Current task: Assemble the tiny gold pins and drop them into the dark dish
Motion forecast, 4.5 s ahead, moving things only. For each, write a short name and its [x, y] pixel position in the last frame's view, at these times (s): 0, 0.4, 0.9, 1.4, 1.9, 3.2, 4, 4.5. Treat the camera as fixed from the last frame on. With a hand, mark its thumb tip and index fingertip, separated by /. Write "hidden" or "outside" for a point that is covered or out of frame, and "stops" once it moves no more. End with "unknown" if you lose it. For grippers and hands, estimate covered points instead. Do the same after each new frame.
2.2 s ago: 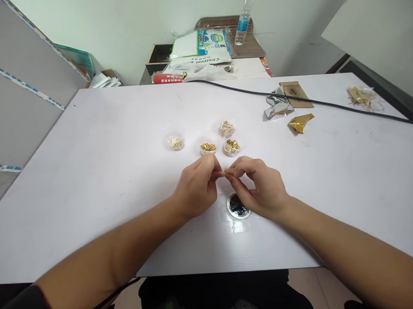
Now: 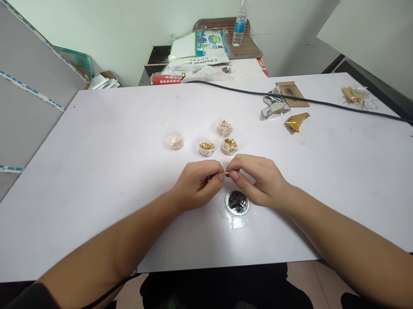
tiny gold pin: [227, 173] [229, 174] [230, 176] [232, 177] [230, 175] [233, 176] [233, 180] [232, 176]
left hand: [219, 175]/[216, 186] [224, 176]/[224, 189] [222, 180]/[218, 191] [229, 180]/[229, 194] [226, 180]/[229, 191] [227, 179]/[230, 192] [225, 184]/[225, 195] [226, 179]/[226, 191]
right hand: [233, 174]/[230, 179] [233, 172]/[232, 184] [231, 176]/[238, 190] [233, 177]/[238, 189] [231, 176]/[234, 188] [235, 175]/[236, 189] [234, 180]/[242, 194] [234, 176]/[236, 189]

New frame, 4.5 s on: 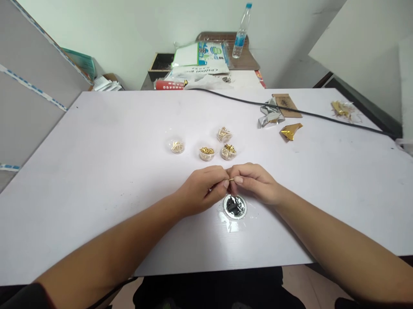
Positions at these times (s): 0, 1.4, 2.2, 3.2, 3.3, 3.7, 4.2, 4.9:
tiny gold pin: [232, 179] [225, 169] [226, 166] [219, 175] [219, 176] stops
left hand: [226, 182]/[226, 193] [221, 131]/[226, 133] [232, 114]/[232, 117] [216, 172]/[216, 166] [216, 171]/[213, 169] [220, 172]/[212, 175] [216, 172]/[211, 175] [217, 170]/[210, 175]
right hand: [234, 180]/[236, 192] [226, 173]/[224, 171] [227, 169]/[223, 167] [223, 175]/[221, 179] [222, 176]/[221, 178] stops

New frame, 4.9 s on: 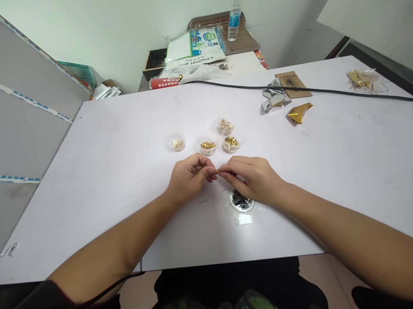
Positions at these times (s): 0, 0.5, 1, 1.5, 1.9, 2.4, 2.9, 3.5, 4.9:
tiny gold pin: [217, 173] [218, 173] [217, 168] [218, 172] [218, 172] [219, 172] [218, 174] [170, 131] hidden
left hand: [217, 165]/[211, 170] [210, 168]/[210, 175] [213, 168]/[212, 172] [211, 174]/[212, 181] [211, 175]/[210, 183] [212, 173]/[211, 182] [214, 175]/[211, 185] [168, 138]/[172, 141] [229, 112]/[231, 119]
right hand: [225, 173]/[220, 176] [227, 174]/[225, 181] [226, 171]/[223, 175] [224, 173]/[222, 176] [227, 175]/[225, 180] [225, 174]/[223, 181] [223, 174]/[221, 181] [227, 175]/[221, 179] [227, 175]/[227, 182]

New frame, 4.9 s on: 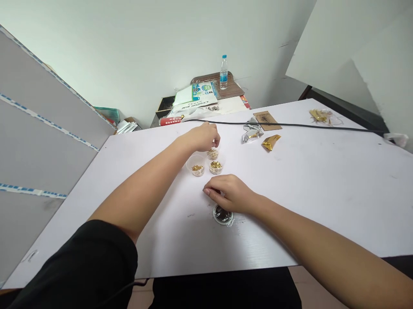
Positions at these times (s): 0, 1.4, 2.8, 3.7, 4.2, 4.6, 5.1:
tiny gold pin: hidden hidden [209, 185] [208, 172] [209, 171] [210, 171] [205, 177]
tiny gold pin sleeve: hidden hidden hidden hidden [198, 163] [191, 167] [202, 179]
left hand: [213, 144]/[215, 148] [217, 159]/[218, 163] [211, 179]/[208, 187] [194, 165]/[196, 169] [195, 162]/[198, 166] [201, 169]/[201, 171] [203, 177]/[204, 177]
right hand: [207, 191]/[209, 197] [208, 189]/[211, 196] [211, 185]/[208, 188] [207, 174]/[208, 173] [209, 171]/[211, 172] [209, 170]/[212, 175] [203, 177]/[207, 179]

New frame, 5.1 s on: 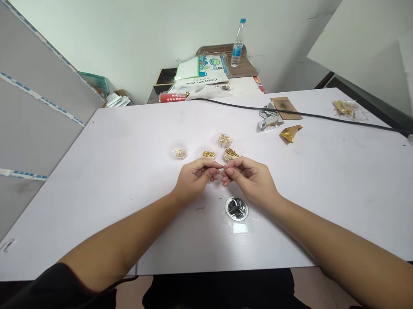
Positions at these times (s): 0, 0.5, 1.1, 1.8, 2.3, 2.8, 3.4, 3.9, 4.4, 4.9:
tiny gold pin: [224, 168] [222, 171] [220, 173] [220, 170] [221, 170] [221, 170] [219, 173] stops
left hand: [221, 168]/[220, 168] [223, 169]/[219, 175] [221, 167]/[217, 180] [221, 169]/[217, 174] [220, 170]/[217, 175] [218, 171]/[216, 177] [216, 173]/[213, 179] [217, 174]/[213, 185] [213, 175]/[212, 182] [214, 174]/[213, 181]

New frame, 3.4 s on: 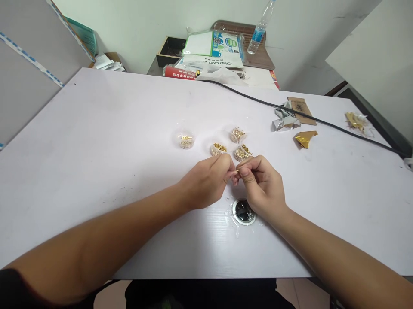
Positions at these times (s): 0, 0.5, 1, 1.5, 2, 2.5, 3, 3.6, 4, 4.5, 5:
left hand: [232, 171]/[228, 178] [235, 174]/[227, 185] [227, 172]/[225, 181] [229, 172]/[228, 180] [235, 169]/[230, 175] [231, 166]/[227, 170] [233, 169]/[229, 172] [235, 171]/[230, 175] [229, 171]/[228, 178] [221, 172]/[228, 183] [225, 172]/[228, 184]
right hand: [240, 167]/[243, 175] [238, 167]/[240, 175] [237, 167]/[239, 176] [238, 166]/[239, 177] [240, 163]/[242, 174] [244, 167]/[246, 170] [239, 173]/[235, 169] [243, 174]/[240, 163] [243, 176]/[235, 171] [245, 184]/[243, 185] [244, 183]/[250, 186]

